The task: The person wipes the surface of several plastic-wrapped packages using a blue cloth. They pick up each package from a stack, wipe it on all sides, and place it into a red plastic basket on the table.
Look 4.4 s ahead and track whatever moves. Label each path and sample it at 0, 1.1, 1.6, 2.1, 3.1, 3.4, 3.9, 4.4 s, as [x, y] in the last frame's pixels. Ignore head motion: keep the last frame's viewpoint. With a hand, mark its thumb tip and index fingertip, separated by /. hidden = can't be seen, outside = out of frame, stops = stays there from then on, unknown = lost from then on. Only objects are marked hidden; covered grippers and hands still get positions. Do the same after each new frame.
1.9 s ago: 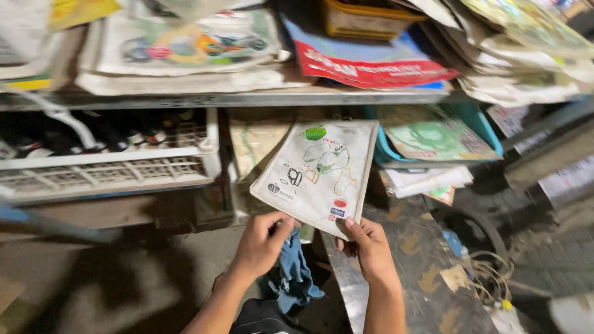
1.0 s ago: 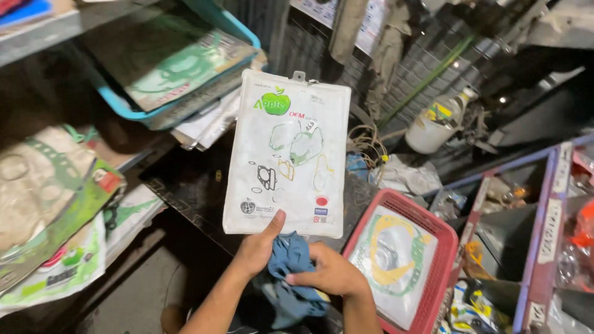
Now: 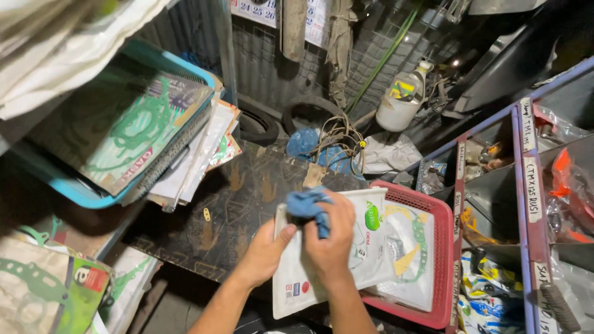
white plastic-wrapped gasket package with green apple logo: [332, 249] [314, 245] [316, 254] [321, 223] [323, 247] [320, 247] [306, 236] [315, 229]
blue cloth: [310, 209] [306, 199] [298, 210] [289, 215] [294, 213] [299, 211] [287, 218] [278, 226]
left hand: [291, 231]/[299, 225] [290, 210]/[287, 234] [280, 205]/[282, 227] [265, 195]/[290, 215] [267, 201]/[282, 228] [267, 201]/[275, 232] [267, 197]/[272, 229] [258, 197]/[274, 221]
right hand: [309, 219]/[311, 208] [295, 193]/[299, 195] [287, 213]/[291, 210] [284, 211]/[285, 198] [284, 208]/[290, 201] [292, 205]/[297, 197] [279, 217]/[280, 208] [273, 223]/[271, 212]

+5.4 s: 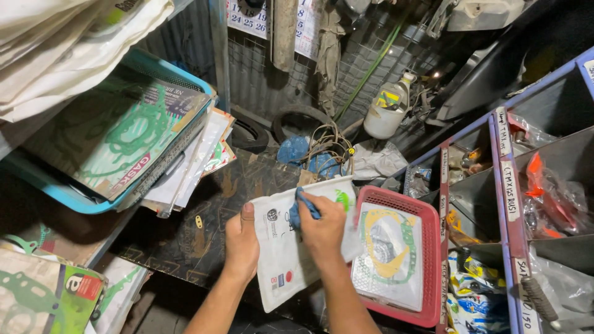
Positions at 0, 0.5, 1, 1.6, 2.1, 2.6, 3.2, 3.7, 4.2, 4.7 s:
white plastic-wrapped gasket package with green apple logo: [304, 238] [299, 244] [288, 235] [276, 235] [295, 246] [291, 236] [300, 247] [280, 222] [296, 188] [297, 205]
blue cloth: [303, 209] [311, 209] [296, 235] [303, 237] [294, 243] [324, 230] [373, 250] [349, 238] [332, 217] [339, 219]
left hand: [247, 207]/[267, 220] [261, 208]/[275, 205] [256, 215]/[262, 209] [239, 206]/[236, 204] [285, 214]/[291, 211] [242, 204]/[253, 205] [221, 217]/[235, 217] [201, 206]/[210, 204] [286, 183]/[279, 158] [285, 188]/[287, 185]
right hand: [299, 202]/[300, 195] [311, 199]/[314, 186] [290, 217]/[286, 207] [298, 219]/[298, 211] [288, 223]/[288, 214] [320, 220]/[318, 210] [368, 224]/[359, 215] [338, 223]/[340, 217] [333, 202]/[334, 194] [342, 206]/[338, 200]

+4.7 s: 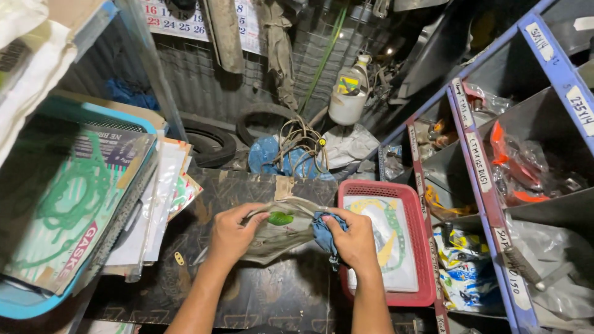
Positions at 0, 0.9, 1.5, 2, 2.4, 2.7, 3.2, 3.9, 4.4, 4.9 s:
white plastic-wrapped gasket package with green apple logo: [281, 230] [318, 257] [323, 259] [326, 262] [329, 267] [330, 267] [319, 276] [314, 285] [309, 278] [315, 278]
blue cloth: [327, 234] [330, 220] [318, 220] [307, 227] [322, 227] [316, 231] [320, 227] [329, 224] [330, 217] [324, 226]
left hand: [266, 215]/[266, 211] [283, 211]/[296, 204] [292, 222]/[293, 204] [289, 223]/[298, 218] [297, 224]/[305, 223] [301, 225]/[309, 230] [299, 234]/[308, 231] [317, 256]/[320, 254] [315, 242]/[316, 235] [307, 234]/[308, 229]
right hand: [327, 220]/[322, 214] [338, 206]/[340, 200] [314, 229]/[314, 205] [310, 240]/[300, 214] [319, 234]/[316, 214] [309, 241]/[309, 222] [325, 238]/[313, 220] [333, 239]/[327, 234] [341, 217]/[325, 226] [330, 246]/[323, 231]

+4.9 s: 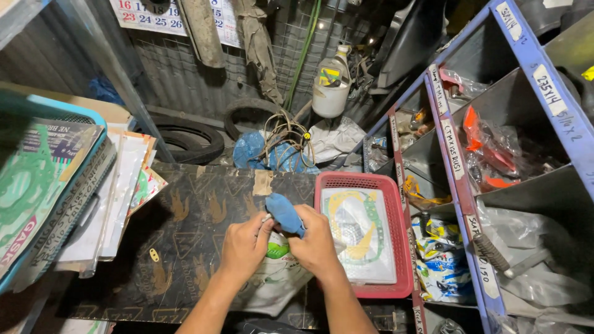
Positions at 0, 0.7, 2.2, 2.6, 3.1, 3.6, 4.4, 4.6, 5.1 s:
white plastic-wrapped gasket package with green apple logo: [277, 267] [276, 265] [281, 264] [294, 267] [289, 275] [297, 280] [282, 270] [266, 258] [277, 257]
blue cloth: [285, 214] [308, 212] [335, 209] [325, 214] [335, 217] [301, 231] [293, 230] [321, 228] [305, 217]
left hand: [269, 223]/[270, 218] [261, 216]/[263, 219] [236, 205]/[220, 187] [273, 235]/[266, 220] [297, 228]/[284, 232] [297, 230]/[284, 229] [266, 215]/[262, 222] [227, 200]/[227, 211] [243, 198]/[240, 208]
right hand: [291, 234]/[283, 219] [299, 223]/[294, 199] [331, 217]/[327, 216] [333, 234]/[330, 227] [340, 234]/[331, 217] [299, 228]/[298, 232] [296, 229]/[293, 226] [323, 227]/[323, 228] [310, 223]/[306, 219]

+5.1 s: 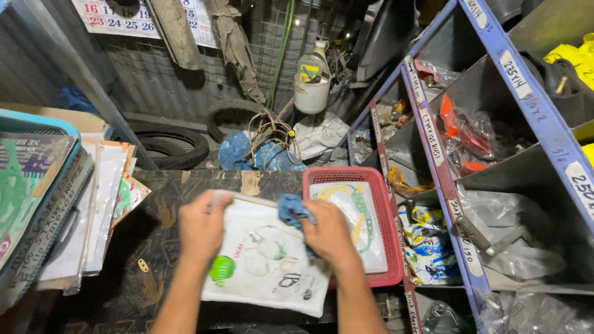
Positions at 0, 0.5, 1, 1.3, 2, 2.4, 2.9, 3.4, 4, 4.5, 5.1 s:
white plastic-wrapped gasket package with green apple logo: [269, 253] [276, 262] [259, 247] [271, 259] [257, 250] [257, 268] [261, 268] [262, 268] [262, 268] [288, 234] [308, 239]
blue cloth: [295, 212] [289, 214] [314, 218] [279, 213] [325, 223] [321, 218] [313, 214] [310, 218] [308, 217] [356, 209] [321, 208]
left hand: [232, 197]/[230, 207] [260, 201]/[257, 211] [219, 196]/[220, 206] [248, 202]/[247, 209] [256, 207]/[258, 189] [292, 218]/[283, 217] [286, 216]/[281, 214] [287, 221]/[284, 221] [287, 221]/[285, 221] [254, 207]/[255, 208] [282, 250]/[281, 232]
right hand: [301, 218]/[297, 215] [288, 222]/[285, 215] [315, 229]/[315, 218] [275, 227]/[278, 214] [325, 222]/[317, 217] [318, 210]/[317, 217] [308, 210]/[310, 226] [297, 215]/[298, 216] [303, 220]/[299, 209] [381, 215]/[374, 202] [316, 222]/[320, 196]

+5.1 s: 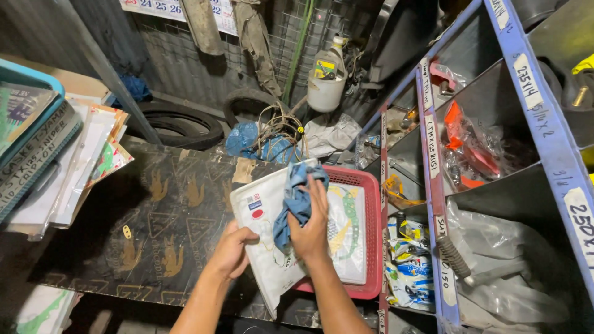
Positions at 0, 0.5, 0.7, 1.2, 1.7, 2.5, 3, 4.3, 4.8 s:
white plastic-wrapped gasket package with green apple logo: [283, 232] [270, 234] [265, 222] [242, 203] [230, 197] [243, 231] [230, 206] [248, 181] [261, 186]
blue cloth: [297, 200] [261, 204] [252, 196] [224, 191] [233, 191] [303, 180] [288, 210] [373, 206] [337, 202]
left hand: [254, 239]/[257, 221] [249, 236]/[258, 222] [230, 235]/[241, 209] [198, 184]/[224, 178] [183, 180]/[210, 174] [205, 195]/[218, 202] [182, 179]/[167, 156] [185, 202]/[201, 184] [213, 191]/[219, 183]
right hand: [290, 214]/[297, 188] [252, 218]/[261, 189] [235, 216]/[242, 189] [213, 230]/[207, 185] [228, 225]/[222, 177] [302, 194]/[317, 169] [283, 195]/[297, 192] [386, 207]/[371, 204] [324, 207]/[333, 191]

